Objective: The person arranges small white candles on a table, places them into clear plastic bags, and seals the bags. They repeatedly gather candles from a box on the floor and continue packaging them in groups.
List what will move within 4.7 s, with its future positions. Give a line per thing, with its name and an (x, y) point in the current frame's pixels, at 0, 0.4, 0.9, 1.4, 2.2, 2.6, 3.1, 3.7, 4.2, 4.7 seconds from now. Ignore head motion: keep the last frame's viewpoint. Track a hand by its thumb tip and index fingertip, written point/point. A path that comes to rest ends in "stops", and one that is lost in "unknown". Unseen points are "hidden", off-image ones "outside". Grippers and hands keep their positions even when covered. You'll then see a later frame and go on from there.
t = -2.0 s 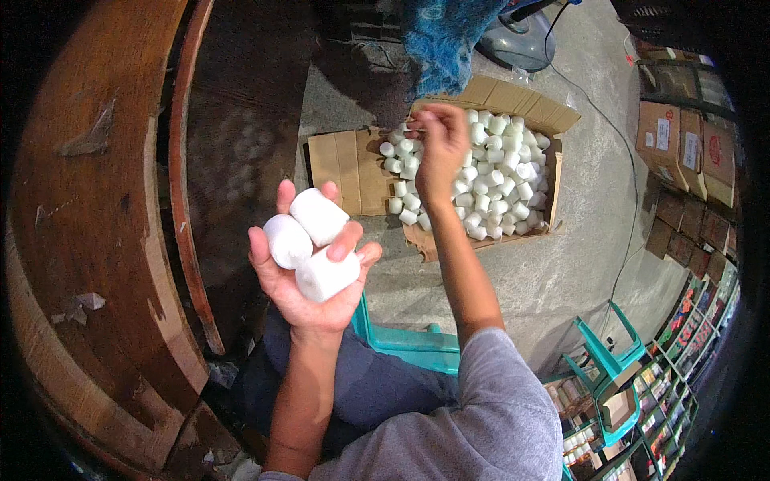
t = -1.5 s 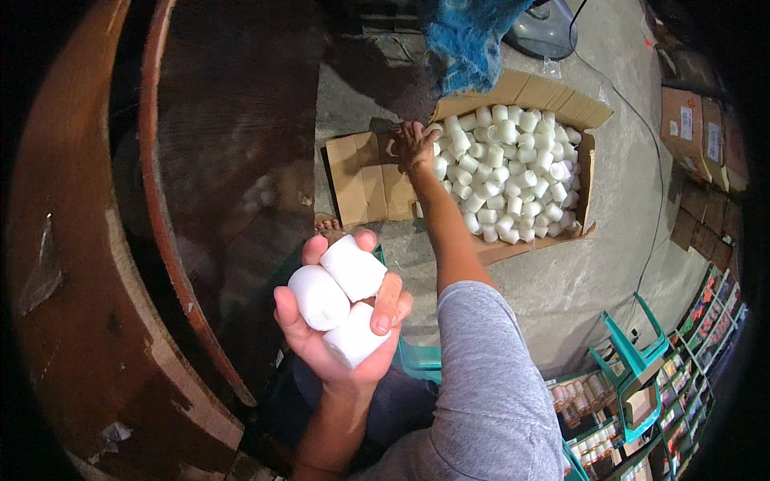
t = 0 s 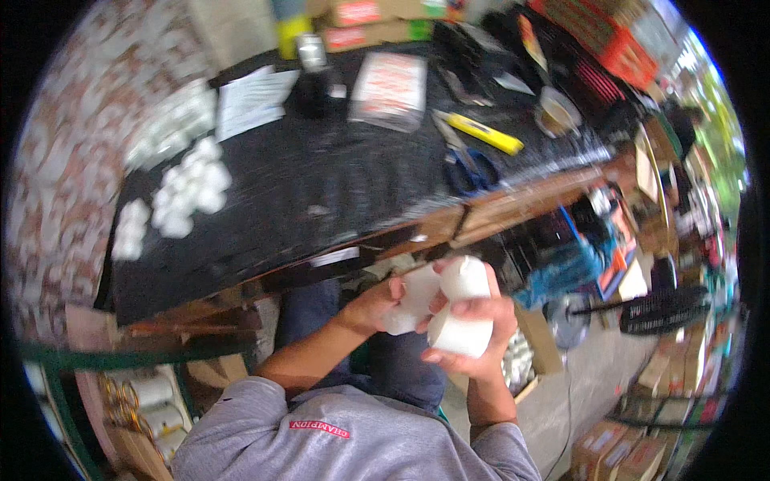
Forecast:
small white candle: (403, 315) (184, 266) (205, 247) (183, 264) (183, 264) (183, 264) (183, 264) (184, 261) (160, 242) (173, 232)
small white candle: (420, 289) (195, 247) (213, 230) (197, 250) (197, 250) (197, 250) (197, 250) (197, 250) (190, 220) (187, 219)
small white candle: hidden (169, 254) (184, 223) (165, 234) stops
small white candle: hidden hidden (176, 223) (155, 175) (171, 172) (143, 180) (168, 175) (155, 184) stops
small white candle: (460, 331) (246, 208) (239, 196) (239, 196) (239, 196) (239, 196) (239, 193) (202, 204) (206, 199) (206, 199)
small white candle: (464, 279) (231, 184) (247, 155) (228, 134) (238, 136) (230, 161) (222, 161) stops
left hand: (396, 277)/(446, 275) (213, 263)/(197, 237) (225, 248)/(209, 219) (149, 175)/(154, 176) (189, 152)/(191, 160) (134, 167)/(146, 164) (171, 173)/(171, 163) (197, 274)/(176, 252) (173, 253)/(155, 231) (191, 239)/(171, 227)
right hand: (417, 360)/(443, 301) (252, 233)/(237, 194) (257, 171)/(251, 146) (223, 150)/(231, 127) (239, 143)/(241, 125) (245, 157)/(241, 141) (241, 205)/(245, 172) (218, 232)/(205, 197) (220, 228)/(206, 211) (225, 239)/(221, 232)

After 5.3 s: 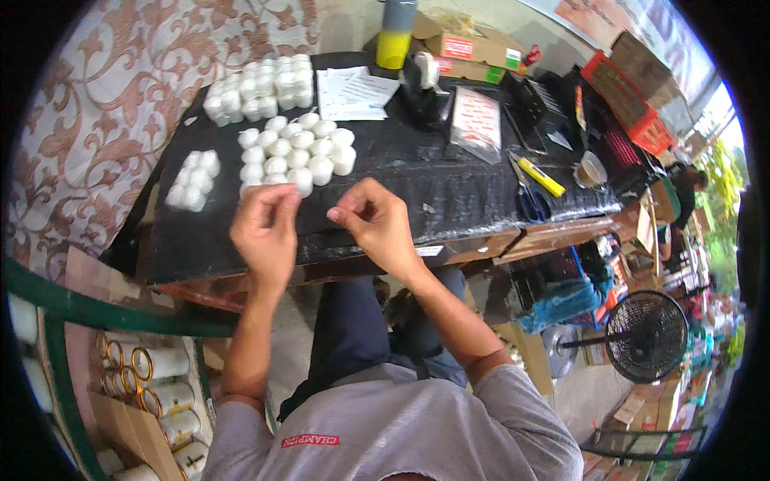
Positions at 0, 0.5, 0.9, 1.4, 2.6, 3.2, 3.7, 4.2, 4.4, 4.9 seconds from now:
clear plastic bag: hidden hidden hidden (479, 106) (437, 193) (446, 175) (427, 181) (432, 175) (435, 158) (418, 171)
small white candle: (342, 139) (342, 139) (342, 139) (342, 139) (342, 139) (342, 139) (345, 139) (344, 140) (342, 143) (360, 123)
small white candle: (325, 129) (325, 129) (325, 129) (325, 129) (325, 129) (325, 129) (325, 129) (325, 129) (321, 129) (356, 102)
left hand: (305, 198)/(297, 183) (516, 251)/(524, 240) (449, 307)/(448, 302) (443, 321)/(442, 316) (411, 214)/(407, 206) (416, 208)/(434, 192) (422, 216)/(436, 198) (422, 216)/(435, 195) (419, 212)/(432, 197) (409, 196)/(422, 183)
right hand: (342, 208)/(346, 201) (590, 232)/(571, 207) (465, 146)/(463, 128) (467, 131)/(468, 126) (446, 213)/(443, 209) (376, 139)/(362, 125) (354, 150)/(348, 130) (346, 126)/(339, 106) (311, 133)/(324, 120) (364, 110)/(354, 99)

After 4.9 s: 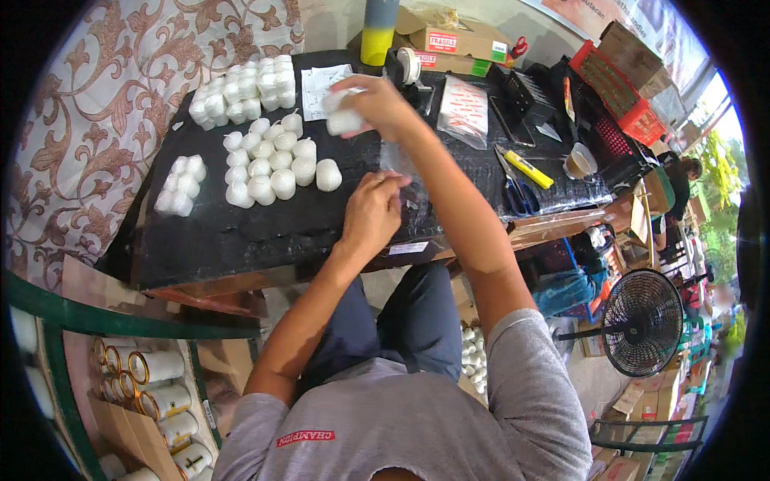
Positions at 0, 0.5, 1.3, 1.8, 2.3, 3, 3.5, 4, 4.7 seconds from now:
clear plastic bag: (403, 168) (396, 154) (393, 157) (391, 150) (386, 139) (392, 146) (380, 151) stops
small white candle: (344, 121) (435, 209) (444, 209) (391, 193) (388, 176) (378, 164) (378, 165) (377, 152) (373, 148)
small white candle: (338, 101) (420, 193) (417, 184) (411, 175) (406, 172) (399, 167) (398, 165) (396, 160) (393, 154)
left hand: (395, 194)/(407, 180) (391, 197)/(408, 168) (387, 190)/(403, 170) (374, 194)/(397, 166) (360, 189)/(392, 166) (376, 175)/(377, 164) (364, 182)/(362, 156) (364, 185)/(366, 173) (363, 189)/(368, 149)
right hand: (348, 108)/(338, 98) (419, 207)/(432, 186) (438, 217)/(447, 195) (400, 209)/(394, 186) (378, 185)/(385, 157) (383, 177)/(394, 154) (385, 178)/(397, 145) (384, 162)/(391, 156) (402, 160)/(404, 147)

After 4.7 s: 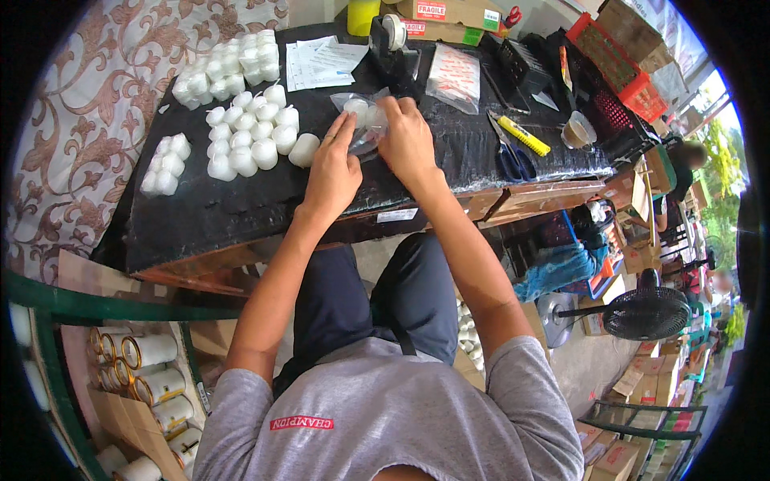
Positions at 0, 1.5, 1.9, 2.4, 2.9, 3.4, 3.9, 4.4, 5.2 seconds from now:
clear plastic bag: (362, 119) (354, 109) (370, 124) (365, 109) (382, 140) (374, 111) (383, 116) (376, 117) (368, 115)
small white candle: (355, 112) (349, 99) (342, 98) stops
small white candle: (375, 117) hidden (363, 97) stops
small white candle: (304, 150) (304, 150) (304, 150) (309, 143) (308, 128) (308, 128) (308, 128) (311, 117) (386, 138)
small white candle: (267, 112) (267, 112) (267, 112) (267, 112) (267, 112) (267, 108) (313, 141) (342, 144) (390, 150)
left hand: (347, 155)/(351, 115) (353, 162)/(357, 121) (357, 164)/(358, 127) (376, 171)/(371, 145) (372, 165)/(367, 139) (372, 162)/(370, 136) (398, 194)/(400, 174) (381, 181)/(384, 159) (369, 139)/(366, 134)
right hand: (387, 124)/(388, 110) (369, 117)/(368, 98) (407, 162)/(390, 130) (307, 151)/(314, 130) (328, 125)/(318, 104) (269, 109)/(273, 86) (322, 155)/(320, 113) (312, 128)/(317, 94) (383, 152)/(400, 136)

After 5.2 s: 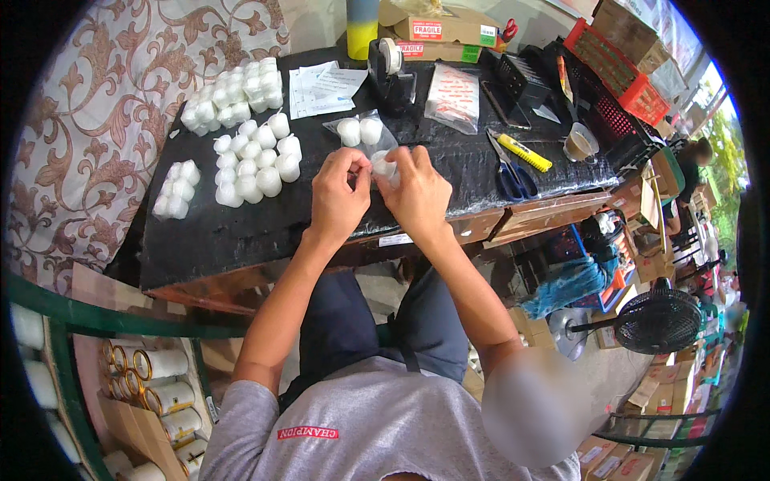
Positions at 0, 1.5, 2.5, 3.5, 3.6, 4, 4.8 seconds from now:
clear plastic bag: (366, 142) (361, 142) (350, 144) (349, 142) (349, 141) (348, 141) (341, 135)
small white candle: (384, 164) (372, 146) (364, 139) (361, 136) (361, 136) hidden hidden
small white candle: (387, 176) (360, 157) (343, 143) (344, 144) (344, 143) (342, 138) (338, 138)
left hand: (368, 165)/(364, 160) (347, 175)/(336, 156) (350, 184)/(337, 160) (348, 177)/(334, 134) (347, 177)/(334, 134) (345, 179)/(339, 137) (348, 179)/(338, 141)
right hand: (382, 177)/(398, 161) (366, 177)/(374, 142) (363, 154)/(368, 134) (369, 144)/(364, 125) (368, 145)/(363, 128) (367, 146)/(365, 130) (350, 144)/(350, 125)

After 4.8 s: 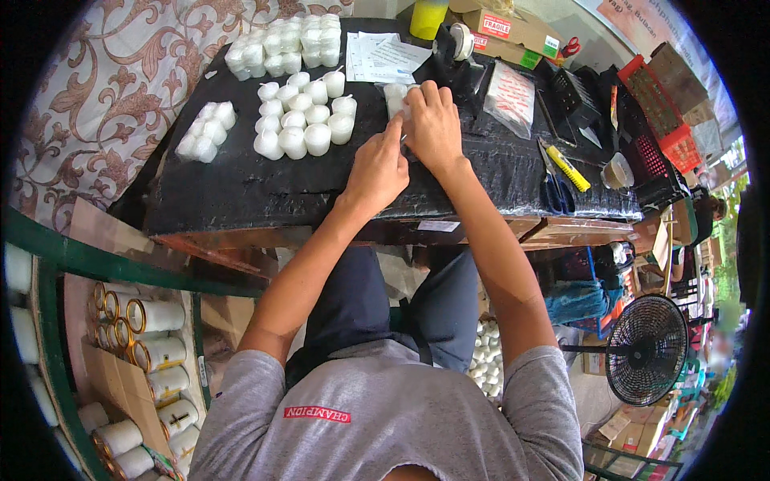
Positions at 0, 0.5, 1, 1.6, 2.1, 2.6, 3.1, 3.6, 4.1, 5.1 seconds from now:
clear plastic bag: (399, 108) (409, 116) (416, 132) (419, 120) (407, 120) (417, 117) (413, 116) (410, 119) (406, 129) (424, 126)
small white candle: (298, 81) (298, 81) (298, 81) (298, 81) (298, 81) (298, 81) (298, 81) (298, 81) (298, 58) (485, 155)
small white candle: (288, 94) (288, 94) (288, 94) (288, 94) (288, 94) (288, 94) (288, 94) (288, 94) (293, 71) (371, 160)
left hand: (398, 154)/(396, 113) (414, 170)/(398, 116) (415, 174)/(401, 121) (419, 167)/(409, 146) (416, 171)/(407, 127) (415, 173)/(406, 136) (414, 172)/(407, 131) (418, 171)/(411, 137) (418, 165)/(414, 140) (357, 150)/(363, 126)
right hand: (405, 119)/(410, 100) (413, 122)/(387, 90) (345, 107)/(335, 103) (324, 84)/(304, 83) (337, 70)/(320, 65) (325, 104)/(318, 81) (328, 105)/(317, 76) (312, 84)/(300, 65) (293, 76)/(299, 57) (466, 166)/(477, 140)

